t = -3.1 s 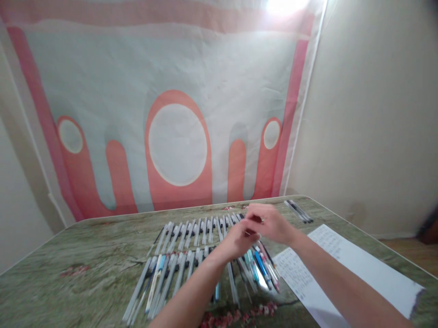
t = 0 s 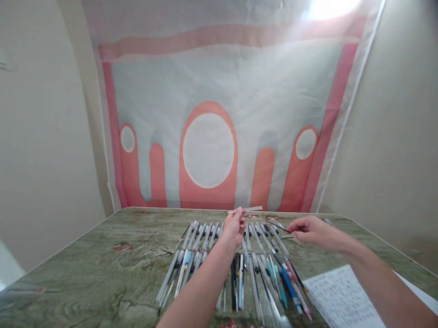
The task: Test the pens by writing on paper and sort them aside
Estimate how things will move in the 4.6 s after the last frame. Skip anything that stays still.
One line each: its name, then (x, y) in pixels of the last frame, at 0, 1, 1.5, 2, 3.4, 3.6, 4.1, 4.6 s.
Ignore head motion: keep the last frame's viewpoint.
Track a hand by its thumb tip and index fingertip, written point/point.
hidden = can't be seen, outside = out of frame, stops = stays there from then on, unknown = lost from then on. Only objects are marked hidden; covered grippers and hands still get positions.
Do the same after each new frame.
translucent gray pen: (246, 210) (253, 218) (264, 220) (266, 221) (263, 223) (262, 222) stops
left hand: (243, 208)/(244, 211) (254, 215)/(254, 218) (256, 219)/(260, 222) (257, 220)/(261, 223) (254, 221)/(255, 224) (255, 221)/(255, 224) (254, 220)/(255, 224) (253, 218)/(254, 219)
right hand: (293, 236)/(287, 237) (300, 230)/(292, 228) (291, 219)/(287, 220) (291, 232)/(287, 234) (284, 225)/(279, 223) (282, 225)/(277, 223) (281, 227)/(276, 222) (280, 223)/(275, 221)

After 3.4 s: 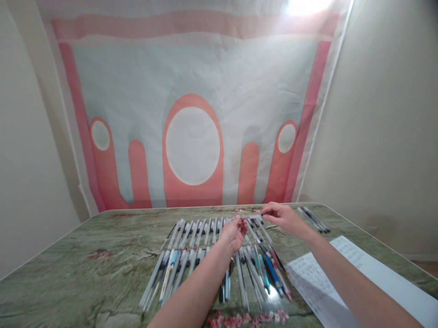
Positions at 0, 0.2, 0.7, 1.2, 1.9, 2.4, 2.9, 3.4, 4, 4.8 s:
translucent gray pen: (248, 217) (247, 216) (246, 216) (246, 214) (246, 214) (245, 214) (250, 213) (249, 213) (250, 213) (280, 208)
left hand: (239, 216)/(240, 218) (240, 216)/(240, 218) (239, 215)/(240, 218) (238, 212)/(239, 214) (239, 211)/(239, 213) (239, 212)/(240, 215) (243, 212)/(243, 215) (244, 211)/(244, 212) (244, 211)/(244, 211) (284, 231)/(292, 237)
right hand: (266, 217)/(262, 215) (265, 218)/(260, 216) (263, 219)/(259, 214) (262, 215)/(258, 214) (263, 213)/(266, 223) (263, 214)/(266, 223) (265, 214)/(268, 221) (266, 212)/(268, 222) (266, 211)/(269, 220) (278, 205)/(263, 208)

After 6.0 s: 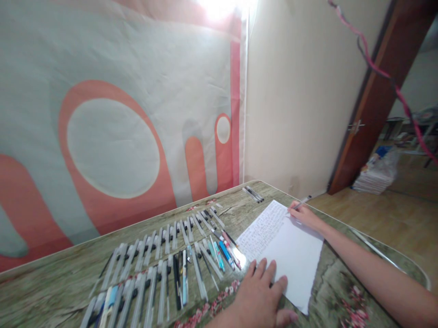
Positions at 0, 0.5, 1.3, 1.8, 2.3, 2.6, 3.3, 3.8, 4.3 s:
translucent gray pen: (299, 205) (298, 205) (299, 205) (298, 205) (299, 205) (299, 204) (247, 204) (227, 209) (225, 213)
right hand: (290, 210)/(293, 213) (289, 210)/(292, 214) (290, 210)/(292, 213) (290, 211)/(292, 213) (290, 210)/(292, 213) (291, 210)/(293, 213) (240, 204)/(238, 204) (222, 210)/(219, 206) (222, 211)/(218, 209)

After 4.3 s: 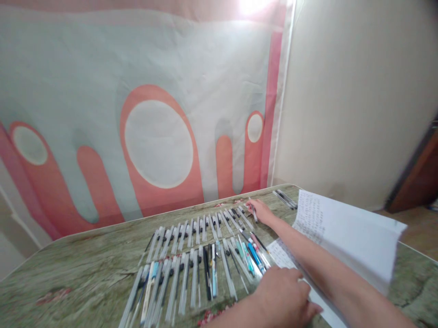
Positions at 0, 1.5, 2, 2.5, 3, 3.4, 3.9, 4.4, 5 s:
translucent gray pen: (254, 212) (243, 215) (252, 206) (252, 206) (251, 207) (250, 206) (250, 206) (253, 202) (254, 210)
left hand: (324, 316)/(306, 297) (231, 218)/(232, 223) (227, 217)/(230, 216) (227, 215)/(230, 215) (227, 215)/(229, 217) (227, 215)/(229, 217) (229, 216)/(230, 217) (231, 216)/(232, 212) (232, 219)/(231, 214)
right hand: (251, 210)/(247, 207) (233, 217)/(231, 210) (236, 207)/(232, 206) (236, 209)/(237, 211) (235, 210)/(237, 212) (235, 210)/(237, 212) (235, 210)/(237, 213) (238, 206)/(241, 210) (249, 208)/(245, 202)

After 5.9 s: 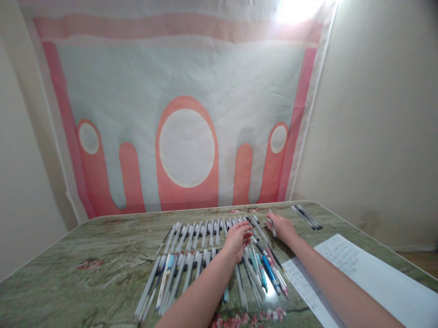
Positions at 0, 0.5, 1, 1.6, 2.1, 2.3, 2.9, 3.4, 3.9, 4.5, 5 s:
translucent gray pen: (272, 225) (269, 224) (250, 231) (254, 238) (254, 238) (256, 239) (251, 230) (237, 227) (242, 217) (282, 212) (304, 210)
clear pen cap: hidden (262, 215) (243, 224) (241, 223) (242, 223) (244, 224) (237, 217) (234, 216) (231, 210) (272, 206) (295, 207)
left hand: (250, 228)/(248, 223) (250, 225)/(248, 223) (241, 220)/(243, 222) (240, 220)/(240, 221) (243, 220)/(242, 221) (245, 220)/(244, 221) (242, 218)/(235, 214) (245, 219)/(232, 210) (239, 214)/(227, 206) (248, 222)/(237, 213) (250, 226)/(244, 217)
right hand: (271, 223)/(268, 219) (264, 219)/(261, 214) (251, 228)/(245, 218) (252, 232)/(251, 232) (251, 232)/(251, 231) (251, 232)/(250, 231) (252, 236)/(249, 229) (253, 236)/(247, 232) (252, 232)/(246, 225) (285, 217)/(286, 220) (309, 219)/(307, 221)

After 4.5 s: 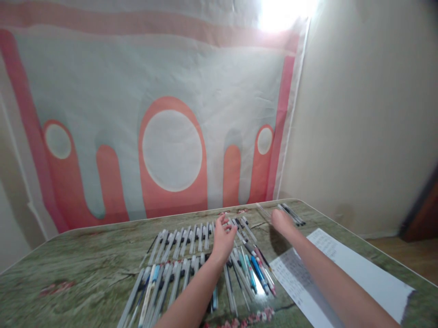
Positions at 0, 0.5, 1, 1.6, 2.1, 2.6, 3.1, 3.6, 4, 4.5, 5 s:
translucent gray pen: (266, 215) (287, 211) (283, 215) stops
clear pen cap: (259, 208) (280, 207) stops
translucent gray pen: (249, 231) (249, 231) (249, 231) (247, 227) (251, 229) (249, 225) (233, 220) (213, 216) (215, 216) (236, 217) (232, 219)
thin black ink refill: hidden hidden hidden hidden hidden (251, 223) (243, 222) (248, 219) (245, 220) (250, 211) hidden
left hand: (236, 225)/(225, 216) (238, 229)/(232, 220) (238, 230)/(233, 222) (239, 233)/(236, 224) (240, 235)/(238, 226) (243, 232)/(239, 227) (232, 218)/(232, 221) (211, 214)/(213, 217) (214, 213)/(215, 218) (225, 219)/(227, 221) (223, 220)/(226, 222)
right hand: (272, 217)/(273, 220) (294, 218)/(292, 219) (274, 218)/(277, 220) (253, 233)/(254, 228) (259, 238)/(260, 234) (259, 234)/(260, 238) (252, 238)/(250, 234) (259, 226)/(255, 226) (259, 226)/(256, 228) (254, 206)/(249, 208) (256, 225)/(247, 220)

